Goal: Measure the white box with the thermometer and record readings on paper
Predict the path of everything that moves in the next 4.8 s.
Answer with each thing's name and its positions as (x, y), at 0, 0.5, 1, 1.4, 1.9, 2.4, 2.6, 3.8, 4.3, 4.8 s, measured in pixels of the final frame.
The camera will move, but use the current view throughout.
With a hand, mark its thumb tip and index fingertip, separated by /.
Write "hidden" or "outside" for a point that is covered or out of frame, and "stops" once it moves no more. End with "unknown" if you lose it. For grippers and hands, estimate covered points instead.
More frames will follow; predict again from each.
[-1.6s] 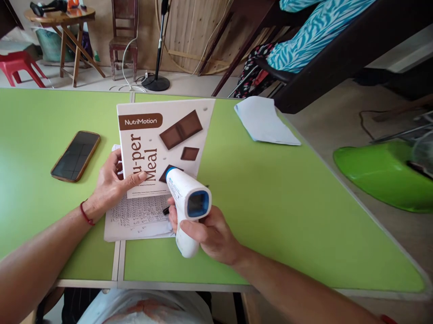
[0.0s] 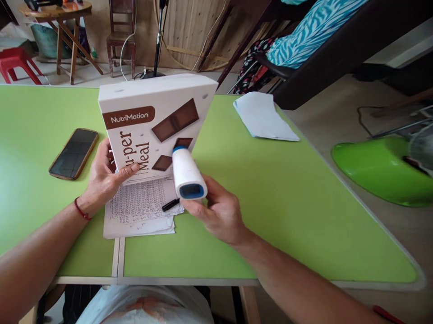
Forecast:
white NutriMotion box: (154, 129) (146, 126) (149, 163) stops
white and blue infrared thermometer: (189, 177) (199, 158) (200, 163) stops
black pen: (173, 203) (173, 203) (173, 203) (190, 187) (222, 190) (193, 199) (186, 197) (199, 195) (208, 193) (213, 191)
left hand: (141, 167)/(125, 142) (131, 162)/(116, 129) unknown
right hand: (180, 198)/(181, 180) (198, 165)/(203, 157) (206, 174)/(196, 172) (211, 178)/(205, 184) (186, 183)/(187, 184) (186, 180)/(190, 188) (183, 180)/(191, 190) (180, 184)/(186, 189) (185, 186)/(186, 191) (186, 186)/(187, 192)

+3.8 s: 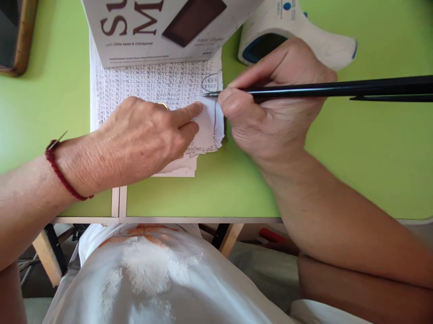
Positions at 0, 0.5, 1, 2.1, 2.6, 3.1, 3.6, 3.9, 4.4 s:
white and blue infrared thermometer: (291, 31) (291, 31) (291, 31) (291, 31) (291, 31) (291, 31) (291, 31) (264, 31) hidden
black pen: (325, 90) (337, 87) (347, 84) (359, 80) (363, 81) (241, 117) (205, 127) stops
left hand: (188, 144)/(182, 145) (193, 146)/(188, 142) (184, 145)/(186, 144) (178, 138)/(183, 141) (182, 143)/(184, 142) (198, 121)/(179, 112) unknown
right hand: (229, 83)/(232, 99) (232, 90)/(230, 103) (234, 91)/(232, 104) (229, 85)/(235, 95) (235, 87)/(243, 93) (260, 91)/(254, 93) (278, 72)/(290, 30) (261, 66)/(275, 12) unknown

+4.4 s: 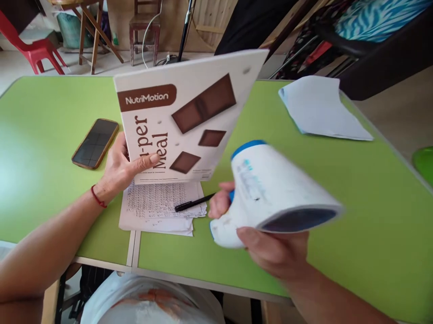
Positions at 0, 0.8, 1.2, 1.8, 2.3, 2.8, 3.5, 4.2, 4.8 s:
white NutriMotion box: (181, 117) (185, 117) (186, 117) (169, 97) (178, 102) (183, 111) stops
white and blue infrared thermometer: (264, 193) (212, 198) (213, 199) (245, 151) (230, 158) (237, 158) stops
black pen: (194, 202) (194, 202) (194, 202) (194, 202) (194, 202) (320, 195) (267, 182) stops
left hand: (161, 159)/(145, 135) (171, 155)/(156, 136) (171, 157)/(155, 139) (160, 145)/(143, 116) (168, 150)/(156, 131) (169, 178)/(177, 173) (181, 193)/(188, 188) (182, 193)/(186, 189) (184, 195)/(187, 189)
right hand: (228, 220)/(222, 195) (194, 219)/(200, 217) (197, 221)/(198, 218) (228, 173)/(243, 146) (232, 171)/(225, 163) (240, 177)/(245, 181) (208, 175)/(221, 183) (208, 177)/(219, 185) (211, 178)/(220, 185)

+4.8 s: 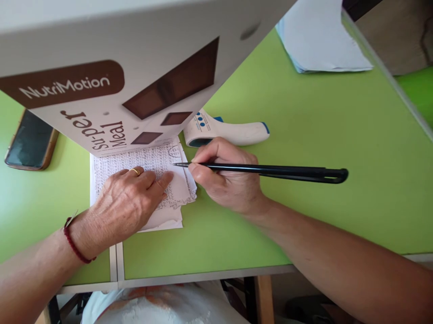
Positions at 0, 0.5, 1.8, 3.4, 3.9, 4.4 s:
white NutriMotion box: (135, 72) (135, 72) (135, 72) (135, 72) (128, 60) (140, 90)
white and blue infrared thermometer: (219, 131) (219, 131) (219, 131) (219, 131) (204, 130) (202, 147)
black pen: (264, 170) (270, 168) (270, 166) (187, 200) (157, 224) (157, 224)
left hand: (161, 191)/(164, 180) (161, 191)/(164, 179) (161, 190)/(163, 181) (34, 111)/(13, 68) (126, 152)/(105, 126) (121, 156)/(108, 126)
right hand: (190, 164)/(202, 173) (192, 161)/(205, 172) (196, 161)/(207, 171) (214, 179)/(212, 190) (208, 146)/(209, 116) unknown

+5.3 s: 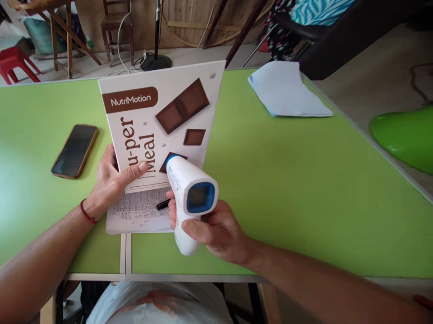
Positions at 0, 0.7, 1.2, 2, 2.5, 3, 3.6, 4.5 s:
white NutriMotion box: (162, 124) (161, 124) (161, 123) (157, 106) (144, 115) (150, 109) stops
white and blue infrared thermometer: (191, 198) (192, 200) (193, 204) (211, 173) (198, 156) (204, 155) stops
black pen: (164, 204) (164, 204) (164, 204) (164, 204) (164, 204) (178, 201) (229, 183) (216, 182)
left hand: (149, 164)/(135, 148) (149, 165)/(137, 148) (151, 166)/(140, 148) (141, 165)/(123, 135) (131, 158)/(117, 132) unknown
right hand: (182, 225)/(176, 213) (180, 230)/(176, 213) (179, 226)/(179, 215) (191, 206)/(187, 184) (198, 162)/(198, 151) (202, 185)/(196, 189) (190, 181)/(192, 178) (184, 179)/(190, 183)

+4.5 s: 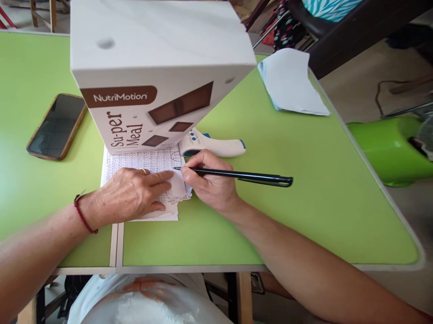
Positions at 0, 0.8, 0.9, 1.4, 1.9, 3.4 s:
black pen: (237, 175) (237, 174) (236, 174) (239, 173) (238, 173) (196, 174)
right hand: (183, 168)/(190, 174) (184, 168)/(191, 173) (184, 168)/(192, 173) (187, 166)/(195, 172) (186, 168)/(193, 173) (220, 174)/(214, 178)

